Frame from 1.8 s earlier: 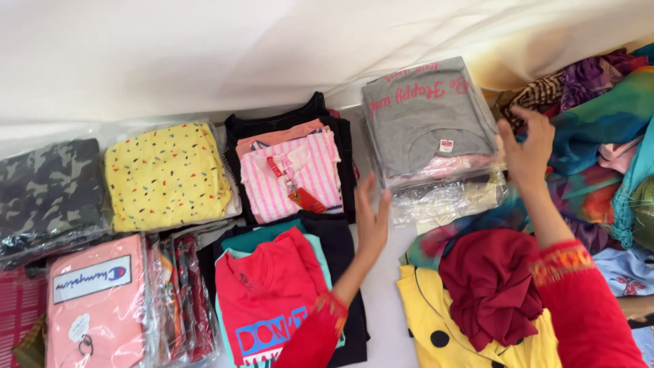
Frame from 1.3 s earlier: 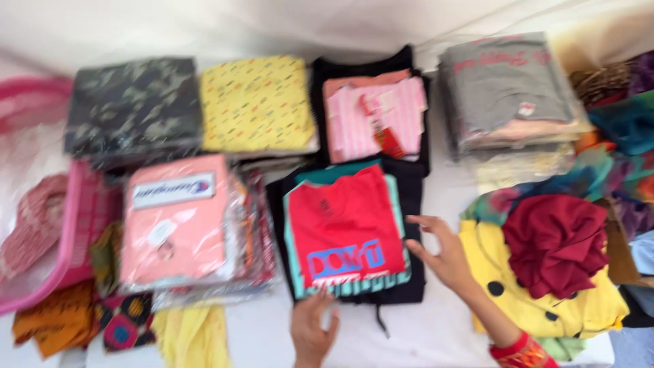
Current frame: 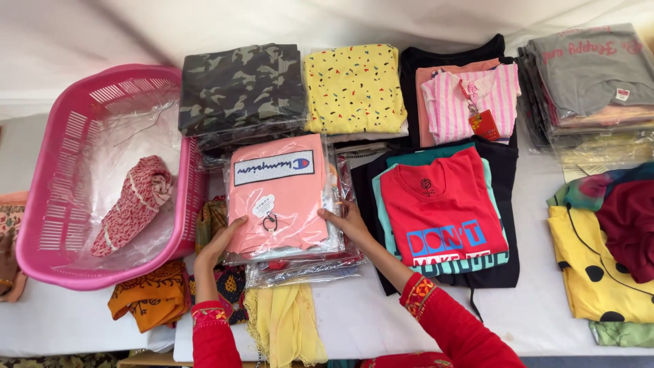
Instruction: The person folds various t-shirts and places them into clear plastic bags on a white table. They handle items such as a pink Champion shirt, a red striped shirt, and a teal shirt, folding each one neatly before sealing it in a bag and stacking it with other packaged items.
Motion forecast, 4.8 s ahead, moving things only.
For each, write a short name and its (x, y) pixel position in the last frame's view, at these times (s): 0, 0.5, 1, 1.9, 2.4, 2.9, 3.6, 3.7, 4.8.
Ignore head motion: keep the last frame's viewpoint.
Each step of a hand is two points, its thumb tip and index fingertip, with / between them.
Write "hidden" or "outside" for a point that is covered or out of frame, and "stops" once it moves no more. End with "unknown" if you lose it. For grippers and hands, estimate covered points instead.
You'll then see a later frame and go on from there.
bagged pink Champion shirt bundle: (279, 196) (290, 227) (323, 274) (357, 281) (586, 121) (577, 72) (575, 78) (575, 75) (590, 52)
left hand: (244, 219)/(240, 224) (255, 247)/(239, 251) (283, 277)/(260, 260) (337, 324)/(318, 280) (554, 135)/(525, 124) (539, 74)/(500, 87) (576, 51)/(550, 22) (582, 47)/(553, 21) (389, 271)/(378, 258)
right hand: (321, 212)/(342, 204) (333, 257)/(352, 240) (357, 295)/(364, 282) (425, 304)/(420, 265) outside/(649, 131) outside/(641, 62) (648, 62)/(633, 68) (649, 59)/(633, 61) (548, 215)/(557, 191)

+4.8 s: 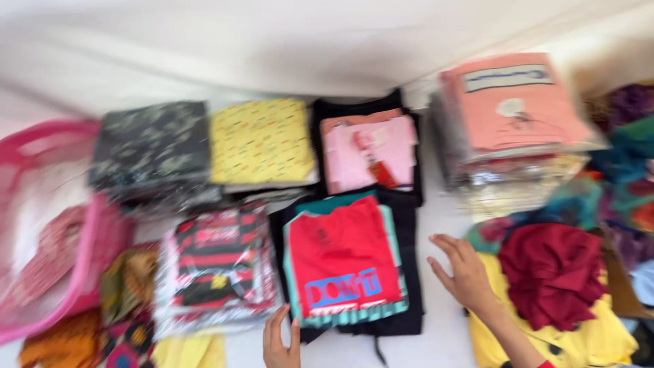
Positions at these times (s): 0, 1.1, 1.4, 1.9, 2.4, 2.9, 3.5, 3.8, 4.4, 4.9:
bagged red and black striped shirt bundle: (219, 261) (221, 251) (221, 252) (217, 257) (210, 269) (293, 289) (477, 199) (547, 68) (512, 86) (508, 82)
left hand: (295, 320)/(284, 307) (178, 285)/(159, 301) (177, 287)/(161, 309) (173, 290)/(166, 303) (166, 314)/(176, 311) (240, 336)/(252, 323) (397, 230)/(401, 218) (473, 115)/(474, 113) (465, 96)/(424, 110) (462, 100)/(422, 104)
right hand: (431, 260)/(434, 237) (253, 269)/(288, 256) (252, 265)/(276, 261) (237, 266)/(249, 265) (232, 284)/(245, 265) (326, 331)/(339, 297) (542, 246)/(535, 224) (616, 93)/(605, 89) (568, 88)/(563, 90) (501, 70)/(517, 34)

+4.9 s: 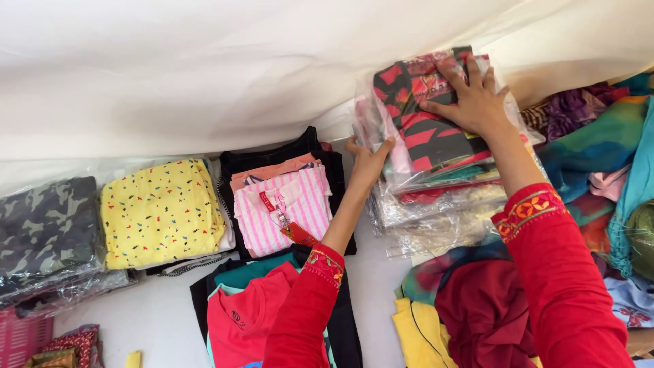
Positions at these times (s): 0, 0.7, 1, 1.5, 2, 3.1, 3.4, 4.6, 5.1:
bagged red and black striped shirt bundle: (437, 118) (454, 122) (457, 122) (449, 121) (450, 120) (428, 116) stops
stack of folded teal and navy shirts: (261, 322) (261, 322) (261, 322) (261, 322) (261, 322) (261, 322) (261, 322) (271, 325) (192, 357)
red printed t-shirt: (250, 322) (250, 322) (250, 322) (250, 322) (250, 322) (250, 322) (250, 322) (267, 314) (191, 346)
left hand: (391, 139)/(353, 138) (364, 59)/(361, 44) (401, 96)/(380, 65) (421, 134)/(390, 93) (414, 132)/(382, 96) outside/(255, 351) outside (232, 345)/(222, 326) outside/(142, 343)
right hand: (424, 109)/(441, 63) (411, 123)/(419, 81) (406, 127)/(414, 86) (415, 113)/(426, 78) (413, 113)/(424, 78) (456, 257)/(466, 254) (401, 360)/(406, 352) (313, 321)/(350, 292) (250, 353)/(277, 304)

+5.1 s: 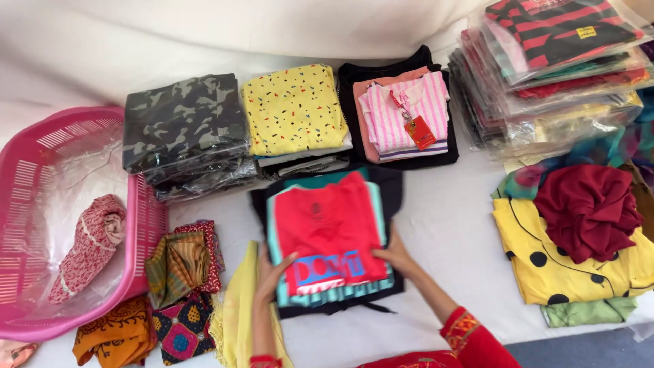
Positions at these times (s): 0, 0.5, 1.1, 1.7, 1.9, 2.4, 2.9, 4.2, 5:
stack of folded teal and navy shirts: (329, 241) (272, 251) (275, 243) stops
red printed t-shirt: (327, 233) (264, 241) (266, 234) stops
clear plastic bag: hidden hidden hidden hidden hidden (87, 218) (86, 234) (408, 290) (419, 234)
left hand: (294, 254)/(272, 237) (241, 271)/(207, 265) (299, 267)/(274, 246) (330, 271)/(311, 248) (267, 271)/(251, 256) (119, 219)/(114, 215) (88, 215)/(93, 215) (476, 336)/(460, 332) (427, 284)/(424, 272)
right hand: (370, 249)/(386, 214) (304, 246)/(325, 216) (376, 267)/(384, 243) (394, 283)/(398, 255) (396, 282)/(399, 254) (396, 283)/(400, 253) (396, 285)/(399, 254) (437, 309)/(414, 267) (489, 247)/(526, 230)

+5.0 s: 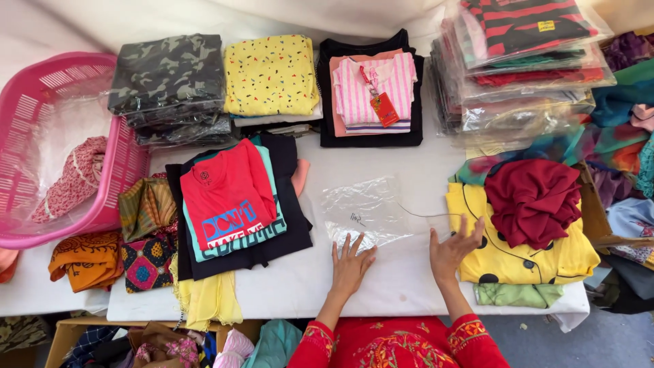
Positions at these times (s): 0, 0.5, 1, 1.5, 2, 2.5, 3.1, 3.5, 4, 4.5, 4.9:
red printed t-shirt: (228, 194) (228, 194) (228, 194) (228, 194) (228, 194) (207, 208) (209, 209) (203, 195) (385, 211) (383, 205) (423, 238)
clear plastic bag: (376, 213) (375, 221) (360, 204) (345, 199) (335, 191) (335, 191) (335, 191) (335, 191) (335, 191) (325, 184) (339, 193)
left hand: (375, 259)/(375, 248) (361, 239)/(369, 216) (392, 226)/(375, 192) (376, 230)/(372, 196) (277, 221)/(258, 206) (208, 244)/(217, 245) (210, 225)/(198, 233) (221, 194)/(210, 186) (362, 232)/(369, 213) (371, 239)/(370, 232) (392, 253)/(393, 230)
right hand: (434, 229)/(467, 214) (449, 249)/(433, 222) (401, 246)/(416, 230) (380, 238)/(386, 212) (377, 234)/(389, 209) (377, 234)/(389, 209) (377, 235)/(389, 210) (376, 236)/(388, 211) (382, 229)/(416, 206) (398, 215)/(394, 196) (431, 236)/(438, 229)

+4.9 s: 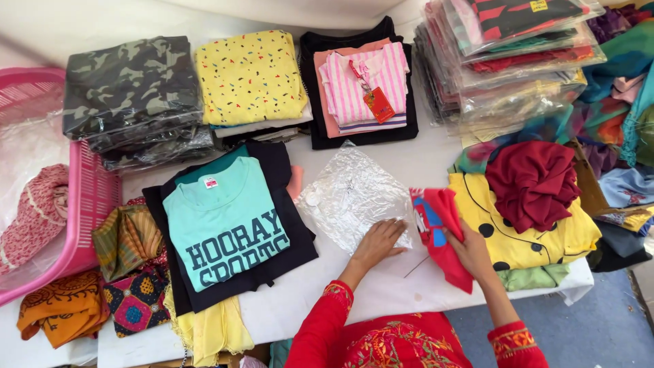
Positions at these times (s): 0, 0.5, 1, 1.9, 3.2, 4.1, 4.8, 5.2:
red printed t-shirt: (441, 233) (442, 255) (437, 260) (413, 250) (375, 228) (386, 224) (368, 208) (383, 225)
clear plastic bag: (358, 200) (360, 197) (360, 200) (354, 198) (347, 187) (360, 189) (365, 197) (378, 210)
left hand: (404, 249)/(400, 225) (399, 219)/(403, 204) (403, 214)/(410, 205) (402, 232)/(409, 218) (404, 253)/(403, 226) (355, 254)/(347, 245) (357, 263)/(352, 258) (368, 280)/(361, 276)
right hand: (445, 229)/(449, 220) (449, 258)/(452, 239) (437, 264)/(430, 236) (434, 230)/(433, 218) (348, 230)/(342, 202) (350, 237)/(353, 204) (341, 208)/(348, 181) (362, 222)/(374, 199)

